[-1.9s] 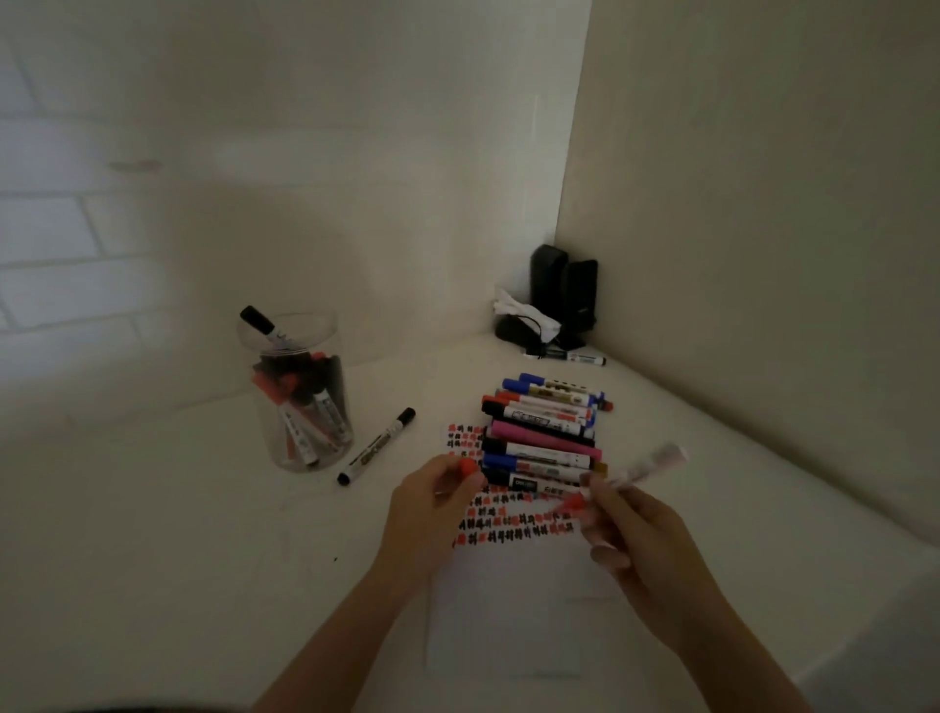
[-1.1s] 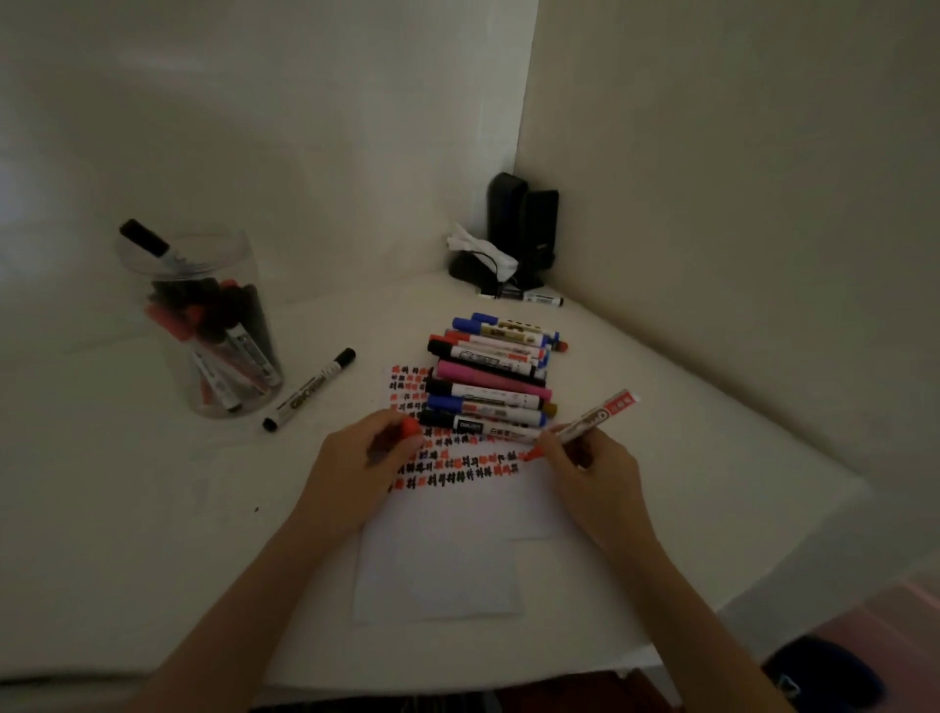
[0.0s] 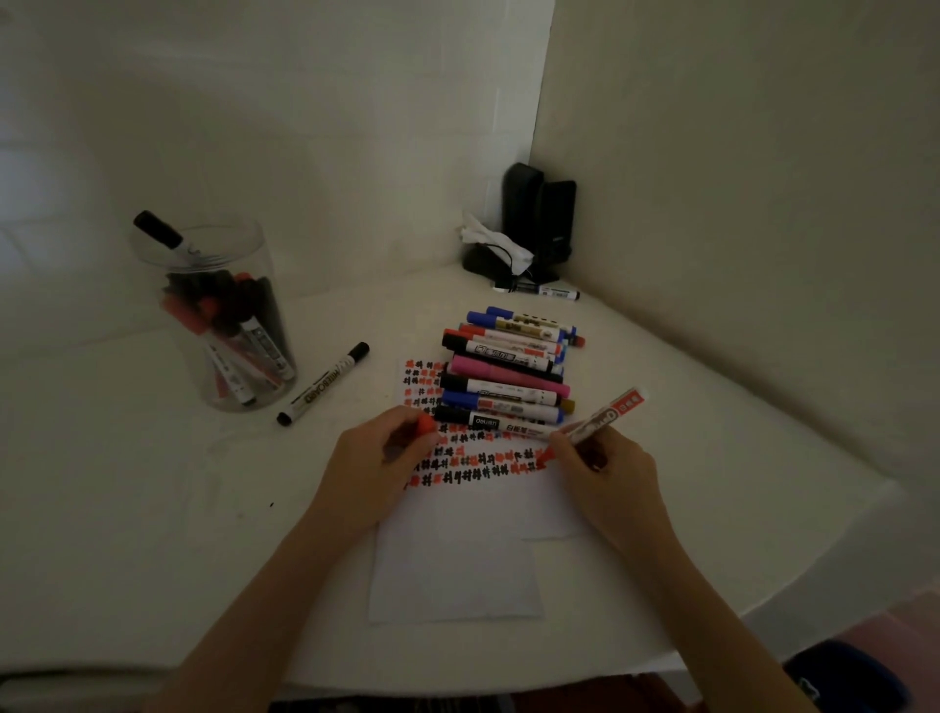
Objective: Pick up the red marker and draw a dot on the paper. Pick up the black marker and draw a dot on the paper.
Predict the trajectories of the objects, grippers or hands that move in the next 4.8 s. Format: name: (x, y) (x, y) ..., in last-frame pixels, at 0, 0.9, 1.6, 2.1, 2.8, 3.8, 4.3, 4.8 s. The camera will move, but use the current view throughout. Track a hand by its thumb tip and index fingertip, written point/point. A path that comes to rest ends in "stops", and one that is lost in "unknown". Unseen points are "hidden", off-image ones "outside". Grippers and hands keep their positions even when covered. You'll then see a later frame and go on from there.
red marker: (595, 423) (601, 399) (468, 407) (449, 404) (302, 404) (226, 253) (245, 293) (245, 293)
black marker: (323, 384) (323, 384) (323, 384) (323, 384) (323, 384) (329, 392) (404, 339) (470, 408)
red marker cap: (425, 425) (377, 398) (380, 400) (383, 403) (250, 360) (205, 218) (233, 265) (233, 265)
black marker cap: (358, 351) (358, 351) (358, 351) (358, 351) (358, 351) (377, 361) (358, 361) (399, 407)
left hand: (436, 434)/(437, 419) (389, 404)/(397, 390) (363, 399)/(368, 385) (365, 400)/(372, 388) (275, 378)/(244, 340) (195, 218)/(202, 210) (313, 305)/(325, 295) (397, 403)/(415, 401)
right hand: (557, 430)/(560, 443) (545, 398)/(543, 395) (431, 392)/(432, 396) (410, 388)/(408, 403) (295, 419)/(308, 413) (319, 429)/(308, 425) (448, 318)/(433, 330) (454, 393)/(442, 405)

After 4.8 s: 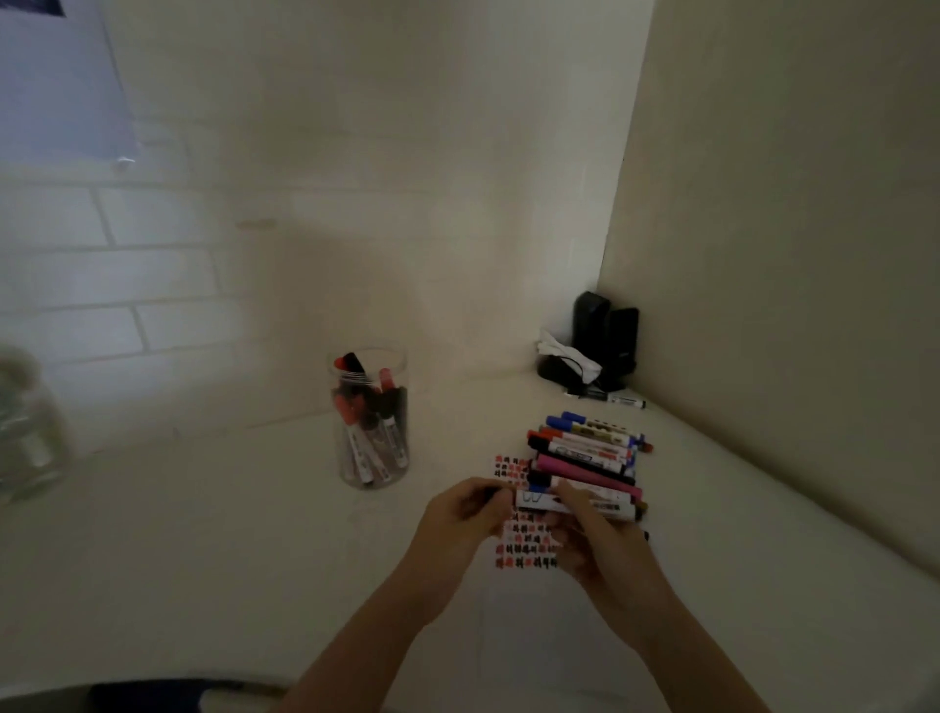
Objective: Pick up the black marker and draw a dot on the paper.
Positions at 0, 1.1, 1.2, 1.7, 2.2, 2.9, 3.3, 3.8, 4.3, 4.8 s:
black marker: (566, 501) (533, 527) (537, 524) (559, 552) (580, 548) (721, 515) (696, 515) (683, 518) (679, 518) (688, 518)
black marker cap: (499, 497) (520, 512) (524, 508) (530, 487) (488, 479) (507, 513) stops
left hand: (507, 493)/(520, 492) (514, 489)/(536, 499) (520, 486)/(542, 498) (529, 484)/(552, 479) (502, 483)/(513, 480) (524, 516)/(523, 501) stops
right hand: (554, 488)/(542, 497) (524, 512)/(517, 511) (529, 511)/(518, 514) (539, 516)/(524, 538) (567, 541)/(558, 527) (669, 504)/(655, 527) (656, 524)/(654, 544) (644, 531)/(648, 539) stops

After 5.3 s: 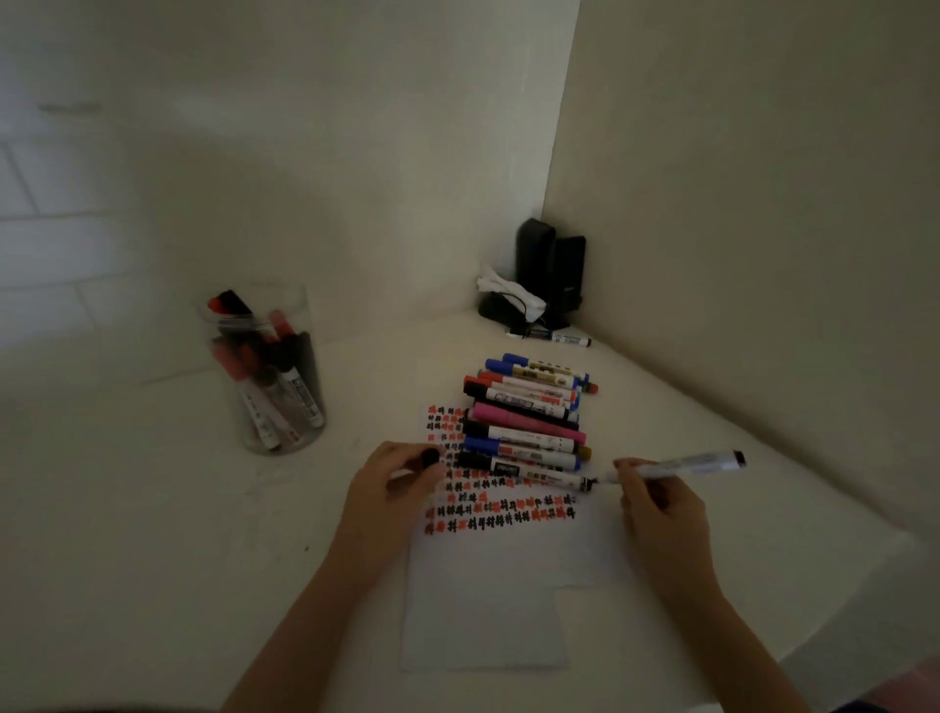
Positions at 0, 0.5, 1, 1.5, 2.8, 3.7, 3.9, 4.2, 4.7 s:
black marker: (676, 468) (500, 445) (480, 439) (469, 441) (252, 319) hidden hidden hidden hidden
black marker cap: (427, 457) (399, 443) (410, 444) (408, 449) (242, 292) hidden hidden hidden hidden
clear plastic jar of markers: (267, 370) (267, 370) (267, 370) (267, 370) (267, 370) (296, 390) (319, 405) stops
left hand: (439, 463)/(443, 446) (397, 445)/(394, 430) (405, 444)/(406, 437) (393, 444)/(401, 437) (252, 271)/(240, 284) (280, 323)/(278, 314) (323, 300)/(299, 325) (390, 311)/(402, 309) (532, 399)/(508, 358)
right hand: (625, 466)/(613, 463) (475, 430)/(461, 443) (452, 424)/(440, 442) (434, 427)/(435, 444) (320, 379)/(328, 356) (251, 409)/(313, 319) (268, 418)/(336, 329) (387, 411)/(422, 348) (615, 370)/(613, 355)

